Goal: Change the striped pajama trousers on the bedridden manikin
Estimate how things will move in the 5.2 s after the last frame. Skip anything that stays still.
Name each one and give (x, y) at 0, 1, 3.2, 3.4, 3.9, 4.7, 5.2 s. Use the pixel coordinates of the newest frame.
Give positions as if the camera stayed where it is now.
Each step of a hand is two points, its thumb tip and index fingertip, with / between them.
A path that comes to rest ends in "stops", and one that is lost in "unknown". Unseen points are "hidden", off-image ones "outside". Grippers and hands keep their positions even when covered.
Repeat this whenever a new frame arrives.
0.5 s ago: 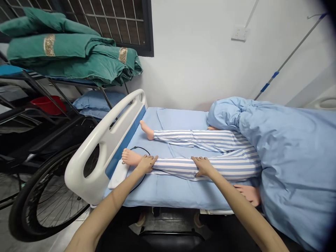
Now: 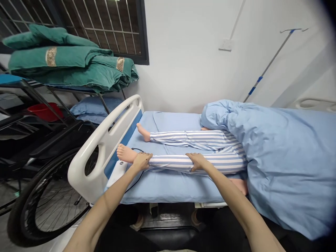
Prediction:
manikin's left leg in striped pajamas: (173, 162) (183, 157) (193, 153) (191, 153) (181, 155) (176, 160) (180, 158)
left hand: (152, 161)/(151, 157) (153, 161)/(156, 156) (163, 160)/(166, 154) (161, 158)/(164, 154) (152, 158)/(154, 154) (148, 159)/(152, 155) (150, 163)/(153, 159)
right hand: (193, 171)/(186, 155) (208, 166)/(199, 147) (216, 160)/(210, 141) (215, 160)/(209, 142) (204, 164)/(201, 147) (194, 169)/(192, 151) (204, 166)/(198, 149)

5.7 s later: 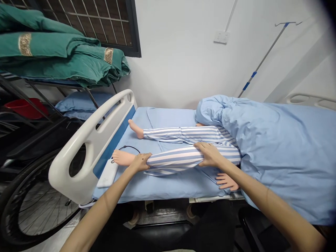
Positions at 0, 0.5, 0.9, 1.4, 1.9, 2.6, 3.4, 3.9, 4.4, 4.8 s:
manikin's left leg in striped pajamas: (176, 157) (179, 156) (178, 156) (171, 161) (169, 165) (171, 164) (172, 165) (172, 164) (174, 165) (175, 165)
left hand: (148, 165)/(151, 160) (150, 164)/(154, 159) (149, 164)/(153, 158) (141, 167)/(145, 161) stops
right hand: (199, 163)/(194, 146) (201, 161)/(196, 144) (200, 162)/(196, 145) (191, 168)/(187, 153) (186, 171)/(183, 157) (190, 171)/(187, 156) (190, 165)/(189, 157) (196, 158)/(196, 160) (197, 166)/(196, 155) (196, 168)/(196, 155)

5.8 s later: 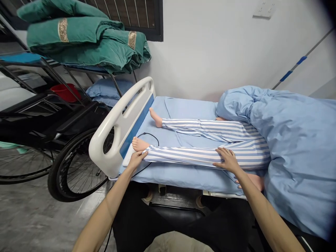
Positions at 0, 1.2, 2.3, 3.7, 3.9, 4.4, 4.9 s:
manikin's left leg in striped pajamas: (193, 156) (194, 159) (195, 158) (182, 152) stops
left hand: (150, 153)/(147, 158) (142, 163)/(142, 163) (147, 163)/(145, 161) (163, 126)/(161, 126) (161, 122)/(156, 124) (163, 125)/(156, 127) (161, 125)/(156, 127)
right hand: (214, 162)/(215, 151) (214, 163)/(216, 151) (150, 157)/(152, 149) (162, 126)/(164, 123) stops

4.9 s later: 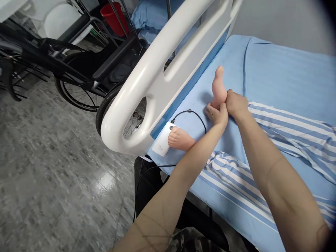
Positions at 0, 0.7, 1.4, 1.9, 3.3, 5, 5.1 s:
manikin's left leg in striped pajamas: (252, 193) (252, 193) (282, 234) (305, 240) (299, 229) (295, 227) (294, 226)
manikin's right leg in striped pajamas: (302, 137) (315, 144) (329, 150) stops
left hand: (223, 103)/(212, 102) (231, 109)/(220, 102) (190, 155)/(189, 156) (201, 151)/(202, 153) (197, 145)/(199, 147) (195, 148)/(200, 148) (195, 148)/(200, 149)
right hand: (224, 101)/(228, 97) (224, 105)/(229, 99) (190, 150)/(195, 143) (197, 152)/(200, 145) (194, 151)/(197, 145) (198, 150)/(199, 143) (198, 149)/(199, 144)

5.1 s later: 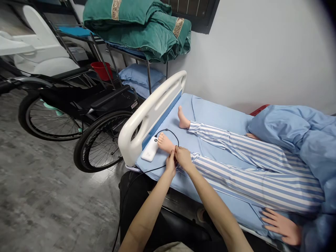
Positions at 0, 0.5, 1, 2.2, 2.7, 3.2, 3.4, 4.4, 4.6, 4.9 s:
manikin's left leg in striped pajamas: (226, 176) (224, 176) (229, 175) (226, 168) (226, 168) (226, 168) (226, 168) (226, 173) (222, 172) (221, 172)
left hand: (173, 150)/(177, 151) (168, 159)/(165, 156) unknown
right hand: (175, 151)/(176, 149) (177, 148)/(176, 150) (181, 148)/(180, 152) (175, 109)/(177, 108) (176, 117)/(179, 110) (177, 115)/(178, 112) (178, 121)/(179, 116) (163, 125)/(162, 134) (161, 128)/(162, 137) (161, 137)/(161, 135)

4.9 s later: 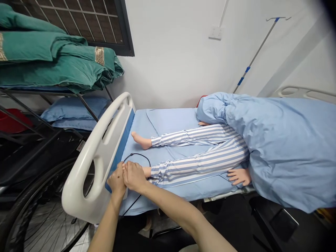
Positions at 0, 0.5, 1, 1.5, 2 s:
right hand: (124, 171)/(125, 168) (127, 164)/(126, 168) (124, 162)/(123, 165) (126, 174)/(125, 164) (125, 163)/(124, 163)

